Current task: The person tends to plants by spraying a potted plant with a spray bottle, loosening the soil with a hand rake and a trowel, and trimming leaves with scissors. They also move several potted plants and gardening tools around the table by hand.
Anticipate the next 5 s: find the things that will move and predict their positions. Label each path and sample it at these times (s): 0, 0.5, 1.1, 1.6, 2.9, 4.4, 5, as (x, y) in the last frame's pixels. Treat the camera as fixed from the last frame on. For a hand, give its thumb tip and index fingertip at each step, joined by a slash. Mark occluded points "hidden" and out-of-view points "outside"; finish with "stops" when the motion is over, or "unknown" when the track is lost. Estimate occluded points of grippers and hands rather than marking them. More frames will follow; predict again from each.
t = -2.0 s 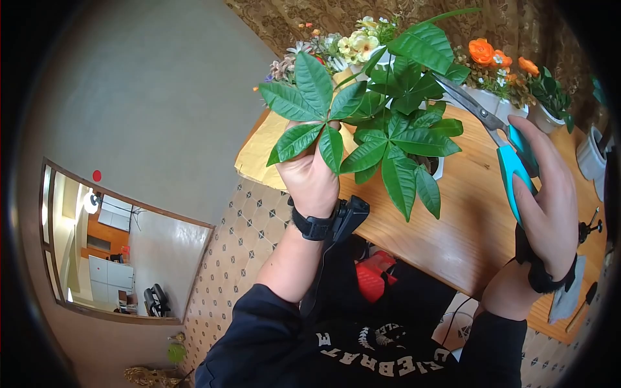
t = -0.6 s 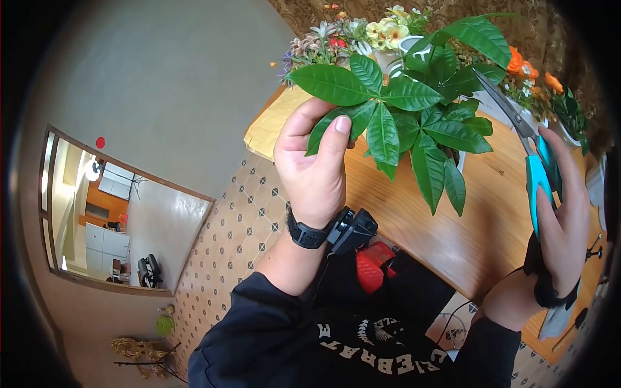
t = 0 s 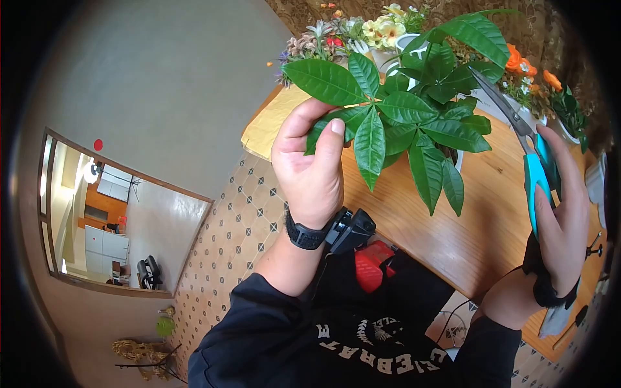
money tree plant in white pot: (423, 121) (424, 121) (432, 125) (432, 132) stops
left hand: (336, 125)/(328, 94) (289, 106)/(350, 85) (385, 86)/(384, 85) (388, 90)/(385, 71) (391, 97)/(384, 80) (383, 84)/(385, 81) (380, 84)/(386, 81)

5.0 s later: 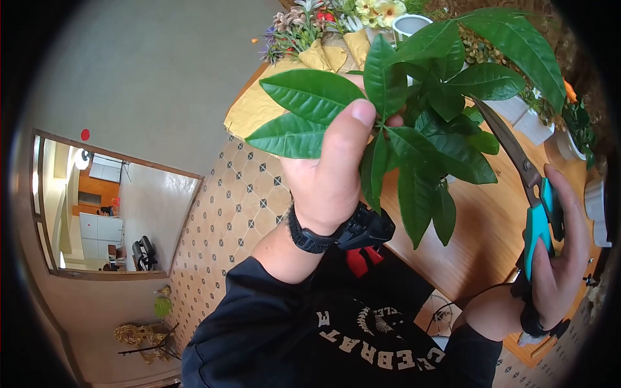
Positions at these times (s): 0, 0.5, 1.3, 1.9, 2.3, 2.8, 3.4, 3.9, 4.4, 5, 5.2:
teal-handled scissors: (535, 196) (529, 227) (537, 217) (539, 216) (538, 216) (536, 216) (532, 190) (556, 227) (552, 223) (545, 176) (544, 157)
left hand: (362, 104)/(373, 90) (329, 108)/(367, 83) (328, 116)/(362, 85) (361, 122)/(368, 103) (348, 102)/(388, 100) (334, 99)/(377, 98) (214, 140)/(266, 90) (351, 168)/(339, 140) (412, 177)/(408, 168) (436, 165)/(425, 147) (423, 160)/(411, 139)
right hand: (548, 242)/(554, 175) (537, 265)/(545, 194) (541, 264)/(553, 195) (543, 264)/(555, 195) (543, 263)/(554, 194) (543, 262)/(557, 194) (536, 238)/(547, 173) (550, 243)/(565, 192) (556, 231)/(569, 189) (557, 202)/(566, 158) (555, 192)/(562, 143)

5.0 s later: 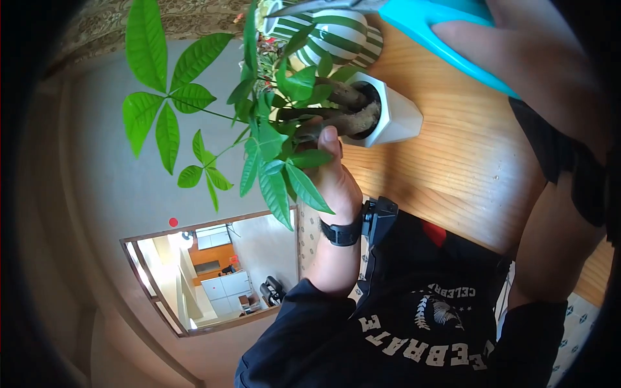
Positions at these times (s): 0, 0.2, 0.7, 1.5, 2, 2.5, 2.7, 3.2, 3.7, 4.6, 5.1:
money tree plant in white pot: (325, 112) (325, 112) (325, 112) (325, 112) (353, 84) (355, 75) (352, 82) (336, 96) (347, 96) (356, 107) (357, 102)
teal-handled scissors: (408, 16) (340, 11) outside outside (396, 81) (450, 178) (453, 181) (447, 192) (439, 185) (440, 187) (427, 199)
left hand: (324, 126)/(306, 119) (305, 133)/(287, 124) (328, 163)/(315, 150) (342, 166)/(316, 138) (397, 143)/(351, 100) (397, 135)/(352, 98) (389, 148)/(355, 100) (381, 147)/(339, 108) (376, 161)/(360, 103) (386, 165)/(363, 120) (388, 166)/(369, 119)
right hand: (488, 24)/outside (435, 17)/outside outside outside (407, 157)/(386, 19) (442, 198)/(455, 156) (443, 202)/(458, 158) (432, 205)/(452, 165) (423, 207)/(445, 168) (424, 213)/(448, 167) (411, 240)/(442, 173)

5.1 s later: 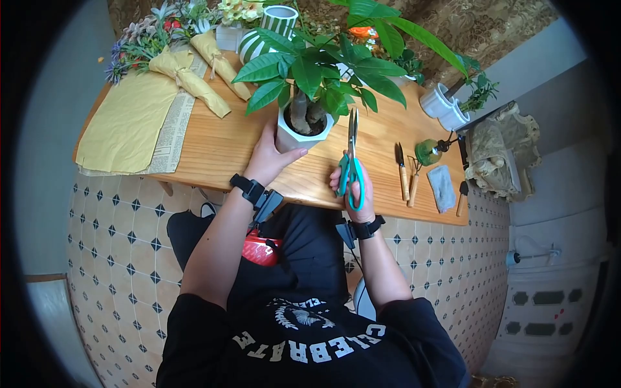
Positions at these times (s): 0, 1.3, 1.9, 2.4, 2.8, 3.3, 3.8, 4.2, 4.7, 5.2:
money tree plant in white pot: (310, 97) (307, 96) (303, 113) stops
teal-handled scissors: (351, 162) (352, 164) (352, 163) (351, 165) (351, 167) (349, 166) (350, 165) (344, 168) (327, 171) (328, 173)
right hand: (356, 183)/(347, 154) (352, 178)/(346, 156) (344, 179)/(348, 155) (344, 180)/(345, 157) (348, 185)/(346, 158) (344, 182)/(344, 159) (343, 185)/(349, 153) (335, 188)/(344, 156) (322, 196)/(328, 162) (322, 199)/(328, 164)

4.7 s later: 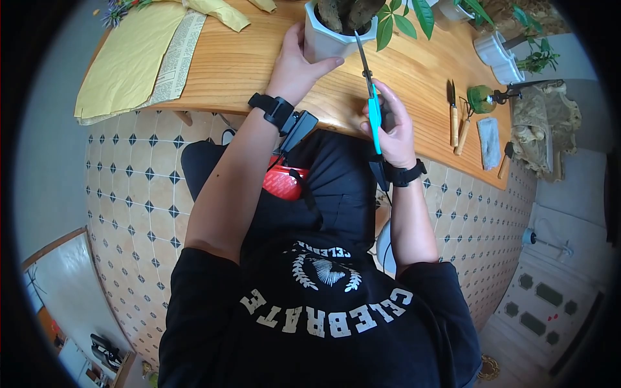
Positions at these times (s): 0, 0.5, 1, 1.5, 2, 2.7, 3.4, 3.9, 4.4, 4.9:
money tree plant in white pot: (342, 21) (341, 22) (342, 20) (343, 21) (343, 20) (344, 22) (349, 15) (348, 8) (353, 9) (353, 9)
teal-handled scissors: (372, 95) (372, 97) (368, 98) (387, 92) (387, 91) (418, 96) (408, 90) (422, 86) (496, 147) (486, 138)
right hand: (364, 125)/(373, 84) (363, 129)/(373, 86) (359, 131)/(374, 82) (375, 114)/(387, 82) (376, 113)/(386, 82) (411, 110)/(412, 84) (400, 99)/(406, 80) (414, 100)/(423, 84) (488, 147)/(497, 151) (484, 142)/(492, 144)

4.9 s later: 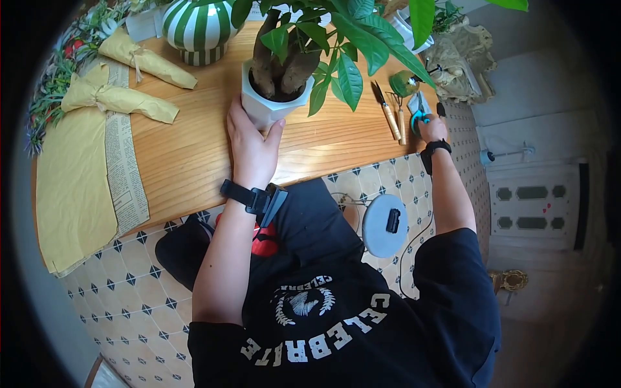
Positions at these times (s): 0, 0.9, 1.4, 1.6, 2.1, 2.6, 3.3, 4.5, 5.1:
money tree plant in white pot: (279, 63) (280, 62) (283, 61) (280, 62) (284, 55) (285, 55) (282, 55) (264, 56) (272, 56)
green glass spray bottle: (405, 82) (405, 82) (405, 82) (405, 82) (405, 82) (405, 82) (405, 82) (406, 79) (425, 49)
right hand: (419, 120)/(426, 116) (395, 122)/(399, 122) (391, 118)/(394, 116) (389, 121)/(393, 117) (391, 122)/(394, 118) (392, 123)/(396, 120) (391, 123)/(397, 120) (434, 55)/(419, 60) (491, 15)/(451, 23)

